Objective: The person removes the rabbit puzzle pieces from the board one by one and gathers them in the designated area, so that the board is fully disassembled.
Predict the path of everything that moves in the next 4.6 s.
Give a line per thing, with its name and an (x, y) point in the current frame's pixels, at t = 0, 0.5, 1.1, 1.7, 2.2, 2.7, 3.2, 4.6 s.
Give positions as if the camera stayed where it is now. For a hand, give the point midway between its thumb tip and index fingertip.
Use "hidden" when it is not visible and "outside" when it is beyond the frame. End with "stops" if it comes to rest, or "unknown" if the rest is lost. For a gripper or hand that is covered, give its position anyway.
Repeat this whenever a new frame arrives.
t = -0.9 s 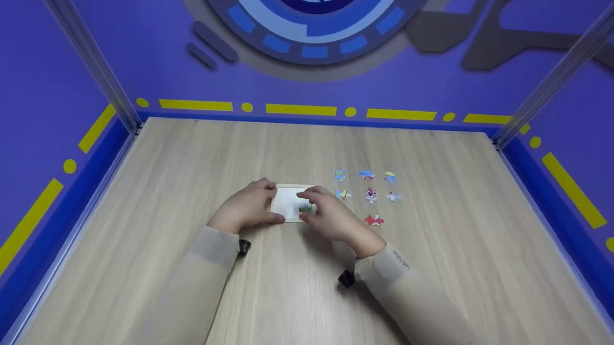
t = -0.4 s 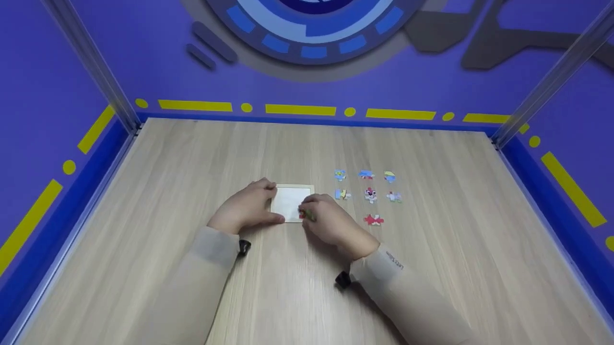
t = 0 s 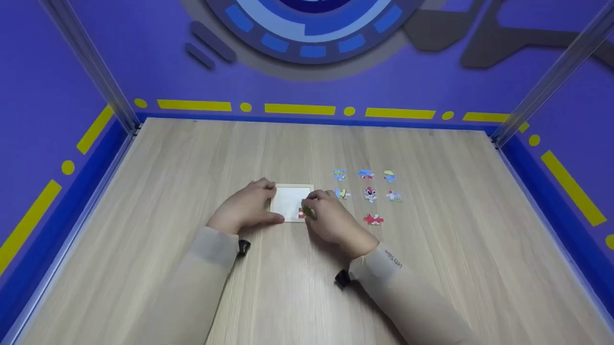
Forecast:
red and green puzzle piece: (307, 213) (306, 211) (305, 211) (305, 211) (305, 210) (305, 208) (334, 207) (399, 211)
right hand: (306, 213) (307, 214) (307, 213) (308, 214) (305, 212) (306, 212) (335, 209) (399, 213)

